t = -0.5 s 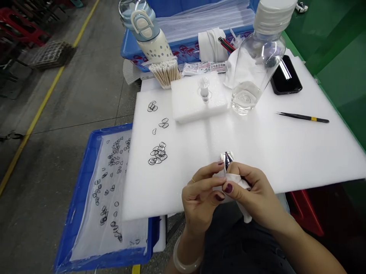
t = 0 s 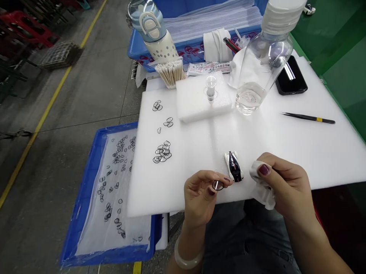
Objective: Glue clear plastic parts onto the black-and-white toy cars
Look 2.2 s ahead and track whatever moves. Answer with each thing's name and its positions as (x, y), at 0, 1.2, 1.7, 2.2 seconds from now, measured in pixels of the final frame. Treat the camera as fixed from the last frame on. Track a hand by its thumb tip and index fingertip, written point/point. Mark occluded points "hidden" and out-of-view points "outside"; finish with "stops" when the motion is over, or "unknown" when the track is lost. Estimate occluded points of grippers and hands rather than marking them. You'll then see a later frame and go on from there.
white wiping cloth: (262, 186) (251, 166) (250, 165) (266, 159)
small clear plastic part with black rim: (218, 185) (235, 167) stops
left hand: (217, 186)/(218, 180) (234, 173)/(236, 166) (232, 172)/(232, 161) (239, 186)/(244, 159)
right hand: (258, 166)/(254, 178) (245, 168)/(242, 166) (243, 167)/(243, 166) (265, 161)/(259, 154)

